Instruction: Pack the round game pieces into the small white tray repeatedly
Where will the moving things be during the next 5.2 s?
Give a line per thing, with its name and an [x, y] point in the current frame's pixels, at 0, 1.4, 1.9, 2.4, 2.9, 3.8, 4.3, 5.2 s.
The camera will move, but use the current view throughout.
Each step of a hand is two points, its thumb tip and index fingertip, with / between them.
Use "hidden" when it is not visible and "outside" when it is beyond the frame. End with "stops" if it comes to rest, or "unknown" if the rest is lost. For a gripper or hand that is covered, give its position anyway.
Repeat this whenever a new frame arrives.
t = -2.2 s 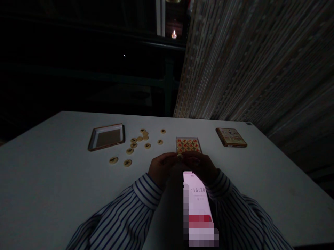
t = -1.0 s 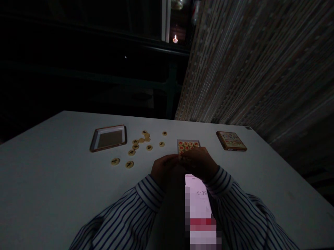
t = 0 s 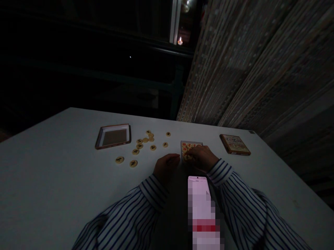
right hand: [189, 163]/[186, 155] [188, 163]/[185, 156] [188, 163]/[185, 158] [188, 162]/[186, 159] [188, 163]/[186, 158] [193, 161]/[188, 158] [190, 161]/[187, 160] [195, 157]/[189, 156]

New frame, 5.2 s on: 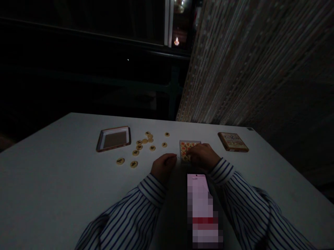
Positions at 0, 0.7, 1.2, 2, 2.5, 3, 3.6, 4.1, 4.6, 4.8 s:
round wooden game piece: [134, 164] [134, 164] [134, 164] [134, 165] [133, 166] [133, 163] [132, 164] [137, 164] [150, 160] [154, 158]
left hand: [176, 158]/[176, 157] [160, 162]/[161, 161] [133, 165]/[132, 158] [134, 170]/[133, 160] [134, 168]/[135, 161] [134, 166]/[132, 158] [134, 168]/[131, 159] [139, 168]/[134, 157] [151, 164]/[147, 154] [155, 162]/[152, 152]
right hand: [193, 156]/[187, 155] [183, 157]/[178, 154] [167, 162]/[163, 157] [153, 168]/[150, 164] [154, 169]/[150, 164] [155, 167]/[151, 161] [158, 165]/[153, 159] [163, 164]/[158, 157] [171, 161]/[166, 154] [175, 158]/[170, 152]

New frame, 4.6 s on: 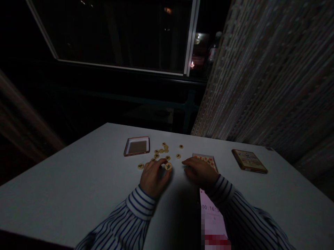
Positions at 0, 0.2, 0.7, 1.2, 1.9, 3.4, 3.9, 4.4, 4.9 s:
round wooden game piece: [168, 167] [172, 165] [182, 161] [187, 160] stops
left hand: [169, 170]/[167, 161] [172, 169]/[170, 160] [182, 163]/[181, 157] [186, 163]/[185, 156] [188, 164]/[186, 157] [186, 160]/[182, 159] [185, 160]/[181, 159] [186, 160]/[182, 158] [187, 162]/[183, 159]
right hand: [186, 171]/[182, 164] [190, 169]/[185, 162] [194, 166]/[189, 160] [195, 160]/[192, 159] [191, 161]/[189, 160] stops

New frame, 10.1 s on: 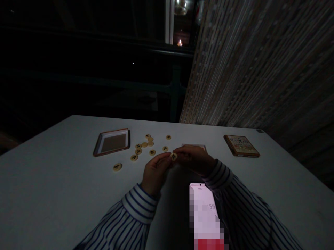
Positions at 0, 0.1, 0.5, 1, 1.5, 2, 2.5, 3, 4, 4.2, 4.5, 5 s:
round wooden game piece: [174, 157] [174, 156] [174, 156] [176, 156] [185, 151] [189, 153] [189, 155] [188, 155] stops
left hand: [172, 159]/[171, 154] [172, 158]/[171, 154] [172, 158]/[171, 154] [172, 158]/[172, 153] [178, 161]/[177, 158] [178, 163]/[179, 160] stops
right hand: [176, 160]/[172, 154] [175, 162]/[172, 153] [175, 162]/[172, 153] [176, 162]/[174, 154] [186, 155]/[184, 150] [189, 157]/[188, 152] [189, 157]/[188, 154] [189, 158]/[188, 156] stops

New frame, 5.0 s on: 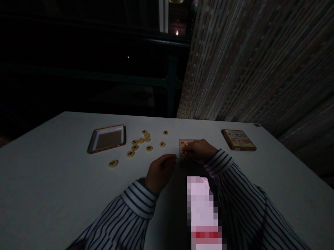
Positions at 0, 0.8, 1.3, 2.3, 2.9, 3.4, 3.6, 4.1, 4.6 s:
left hand: [175, 161]/[176, 157] [175, 161]/[176, 157] [178, 167]/[182, 160] [180, 170]/[185, 162] [180, 171]/[186, 162] [179, 169]/[185, 162] [177, 166]/[181, 161] [169, 140]/[169, 136] [166, 145]/[166, 138]
right hand: [188, 154]/[183, 152] [191, 146]/[187, 142] [209, 149]/[207, 145] [207, 154]/[201, 150] [208, 155]/[202, 150] [208, 154]/[204, 150] [210, 153]/[205, 149] [212, 150]/[207, 147] [207, 141]/[202, 139]

